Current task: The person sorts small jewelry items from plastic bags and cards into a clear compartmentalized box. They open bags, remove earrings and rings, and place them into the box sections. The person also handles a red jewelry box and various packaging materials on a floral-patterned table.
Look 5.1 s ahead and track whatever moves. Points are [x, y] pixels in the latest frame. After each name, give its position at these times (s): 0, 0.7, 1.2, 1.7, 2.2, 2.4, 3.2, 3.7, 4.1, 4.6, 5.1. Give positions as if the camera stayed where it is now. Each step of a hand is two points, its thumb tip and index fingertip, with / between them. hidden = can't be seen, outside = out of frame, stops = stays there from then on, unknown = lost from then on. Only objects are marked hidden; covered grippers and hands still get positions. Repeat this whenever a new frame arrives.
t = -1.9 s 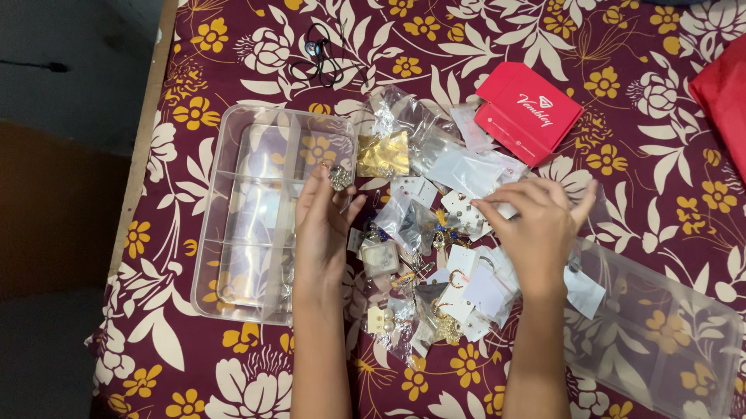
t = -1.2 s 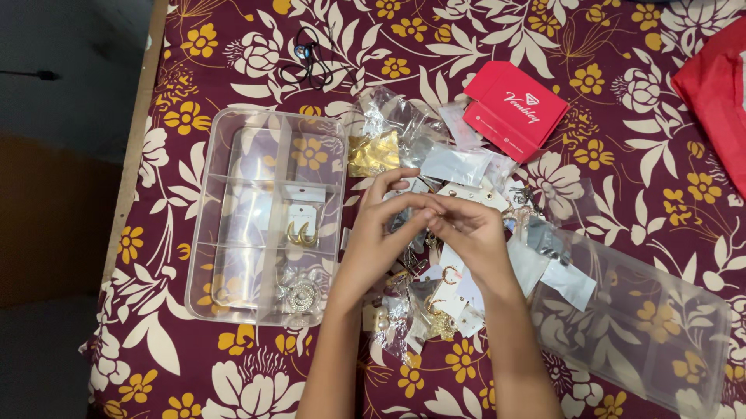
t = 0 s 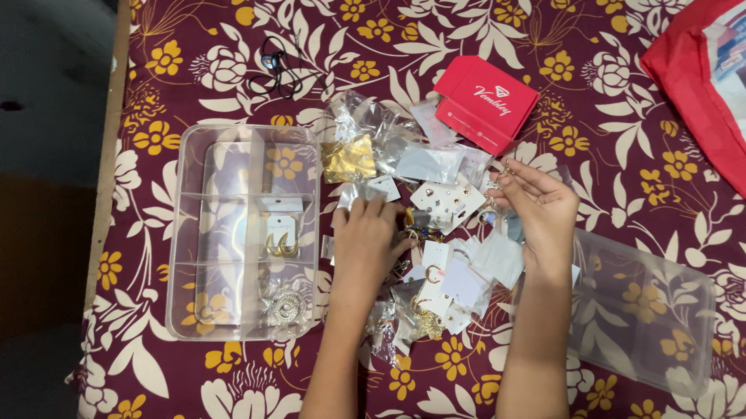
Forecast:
gold rhinestone earring: [495, 177] [488, 183] [470, 189] [440, 201] [434, 203] [429, 206] [420, 207] [412, 214] [411, 219] [444, 200] [415, 214]
left hand: [413, 244]/[397, 210] [388, 202]/[375, 195] [402, 230]/[397, 209] [392, 204]/[397, 189] [405, 206]/[410, 196] [418, 209]/[420, 193] [397, 201]/[403, 197] [405, 203]/[408, 192] [405, 204]/[408, 185] [377, 188]/[375, 173] [408, 206]/[415, 194]
right hand: [505, 177]/[507, 161] [496, 185]/[495, 166] [475, 186]/[471, 168] [447, 201]/[437, 191] [441, 211]/[436, 205] [439, 213]/[434, 204] [436, 205]/[438, 173] [424, 213]/[417, 189] [424, 217]/[415, 205] [451, 202]/[450, 191] [424, 212]/[419, 206]

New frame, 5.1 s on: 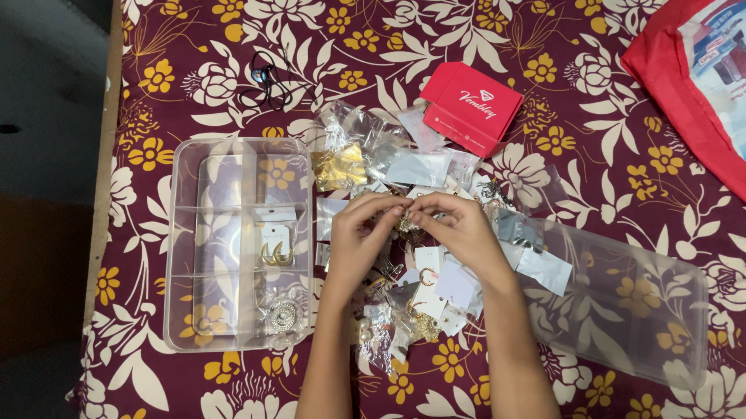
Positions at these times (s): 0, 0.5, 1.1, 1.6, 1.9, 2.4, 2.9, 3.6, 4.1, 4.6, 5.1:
small plastic pouch with white backing: [418, 169] [418, 169] [418, 169] [418, 169] [418, 169] [429, 166] [414, 180] [406, 196] [410, 198] stops
gold rhinestone earring: [407, 219] [377, 213] [382, 214] [394, 215] [409, 209] [464, 188] [452, 207] [439, 197] [425, 199] [417, 212] [416, 208]
gold rhinestone earring: hidden [406, 217] [409, 207] [402, 208] [413, 204] [467, 185] [454, 203] [443, 196] hidden hidden hidden
left hand: [399, 211]/[405, 199] [359, 197]/[365, 185] [373, 201]/[358, 171] [392, 207]/[383, 185] [384, 199]/[388, 184] [434, 210]/[432, 138] [418, 201]/[420, 157] [413, 206]/[396, 175] [418, 215]/[401, 179] [422, 220]/[411, 185] [386, 184]/[388, 161]
right hand: [416, 217]/[411, 211] [407, 214]/[409, 181] [412, 216]/[408, 191] [405, 219]/[399, 201] [418, 209]/[418, 194] [470, 183]/[472, 172] [451, 204]/[450, 197] [456, 200]/[459, 187] [429, 202]/[433, 191] [427, 211]/[425, 205] [436, 205]/[428, 200]

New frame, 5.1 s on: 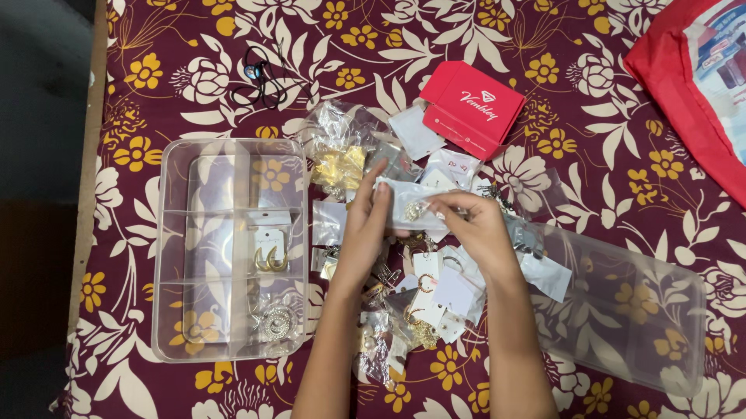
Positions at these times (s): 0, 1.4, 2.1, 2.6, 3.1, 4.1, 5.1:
small plastic pouch with white backing: [410, 206] [407, 204] [405, 199] [402, 200] [405, 196] [365, 184] [384, 190]
gold rhinestone earring: [415, 211] [397, 205] [395, 203] [393, 205] hidden hidden [373, 197]
gold rhinestone earring: hidden hidden hidden hidden hidden [431, 244] [464, 213]
left hand: [385, 187]/[388, 162] [374, 185]/[382, 173] [372, 186]/[379, 176] [371, 187]/[378, 176] [402, 190]/[383, 166] [355, 179]/[329, 160] [363, 182]/[353, 158]
right hand: [435, 208]/[427, 202] [435, 212]/[421, 207] [424, 213]/[417, 202] [421, 216]/[416, 203] [416, 225]/[415, 203] [432, 256]/[435, 241] [458, 217]/[474, 212]

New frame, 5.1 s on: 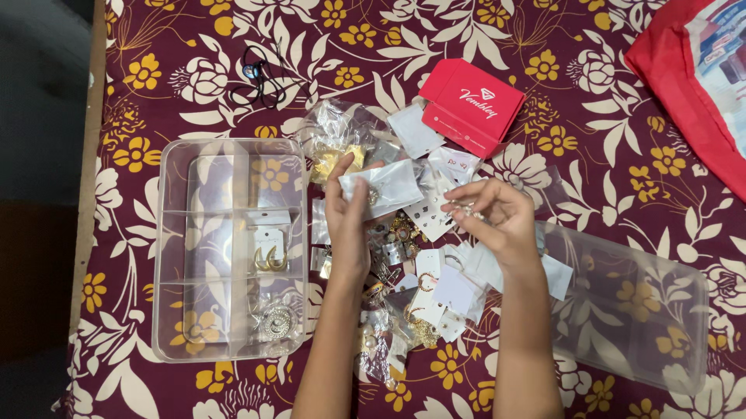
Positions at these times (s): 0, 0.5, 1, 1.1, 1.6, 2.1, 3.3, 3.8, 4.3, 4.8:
small plastic pouch with white backing: [382, 189] [397, 192] [405, 196] [406, 197] [421, 207] [429, 214] [428, 196] [416, 216] [420, 228] [422, 227]
gold rhinestone earring: [372, 196] [387, 198] [397, 202] [398, 203] [404, 210] [418, 216] [421, 213] [412, 224] [418, 233] [420, 232]
gold rhinestone earring: [463, 211] [452, 187] [438, 203] [439, 203] [446, 210] [432, 221] [427, 210] [419, 218] [425, 226] [426, 224]
left hand: [361, 180]/[352, 156] [378, 181]/[371, 158] [391, 184]/[385, 161] [391, 186]/[384, 160] [400, 190]/[398, 165] [415, 196]/[414, 171] [405, 197]/[379, 169] [405, 198]/[408, 191] [403, 201]/[407, 189] [400, 203]/[406, 202]
right hand: [457, 215]/[473, 210] [456, 193]/[446, 172] [453, 204]/[447, 189] [455, 205]/[447, 190] [461, 220]/[461, 205] [454, 225]/[448, 215] [445, 194]/[450, 166] [428, 205]/[430, 180] [440, 206]/[435, 199] [453, 203]/[436, 204]

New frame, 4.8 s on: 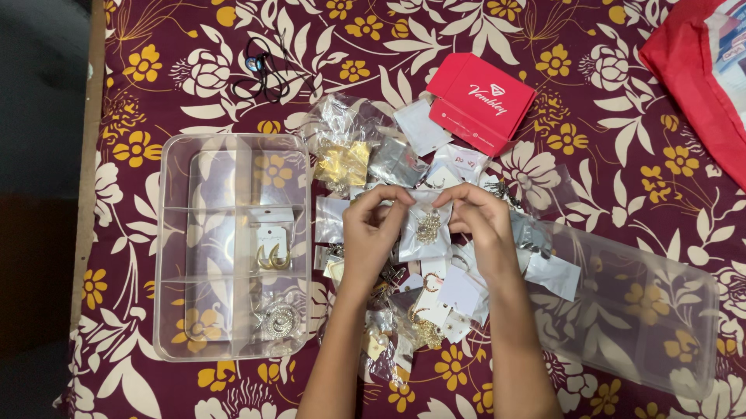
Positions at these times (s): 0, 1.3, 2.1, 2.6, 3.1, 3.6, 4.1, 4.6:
small plastic pouch with white backing: [425, 227] [409, 209] [403, 215] [397, 207] [399, 203] [404, 201] [400, 212] [423, 220]
gold rhinestone earring: [424, 233] [413, 217] [403, 212] [397, 208] [399, 209] [407, 206] [397, 213] [422, 227]
gold rhinestone earring: [430, 225] [416, 214] [407, 207] [401, 202] [403, 202] [411, 202] [404, 210] [428, 220]
left hand: [404, 202]/[409, 202] [399, 196]/[385, 181] [388, 194]/[373, 177] [374, 188]/[355, 169] [373, 186]/[355, 168] [399, 193]/[384, 171] [387, 192]/[388, 186] [402, 197]/[405, 196]
right hand: [457, 203]/[441, 204] [413, 209]/[412, 190] [410, 214]/[414, 212] [410, 231]/[396, 228] [414, 204]/[428, 180] [405, 216]/[418, 181] [403, 223]/[406, 191] [443, 192]/[436, 193]

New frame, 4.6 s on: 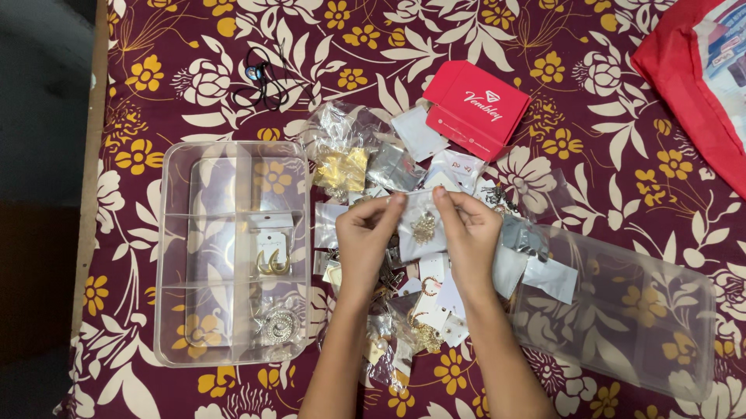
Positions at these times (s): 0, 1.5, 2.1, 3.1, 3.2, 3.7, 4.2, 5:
small plastic pouch with white backing: [422, 223] [431, 195] [422, 201] [413, 201] [413, 203] [405, 213] [301, 239] [245, 236]
left hand: [401, 200]/[403, 200] [418, 207]/[400, 185] [401, 203]/[402, 192] [405, 195]/[397, 184] [402, 196]/[396, 187] [383, 215]/[381, 204] [261, 229]/[263, 221] [199, 222]/[211, 212]
right hand: [441, 196]/[434, 196] [459, 186]/[450, 171] [446, 189]/[437, 182] [429, 197]/[426, 187] [429, 196]/[428, 187] [422, 204]/[421, 195] [330, 292]/[314, 275] [299, 239]/[293, 221]

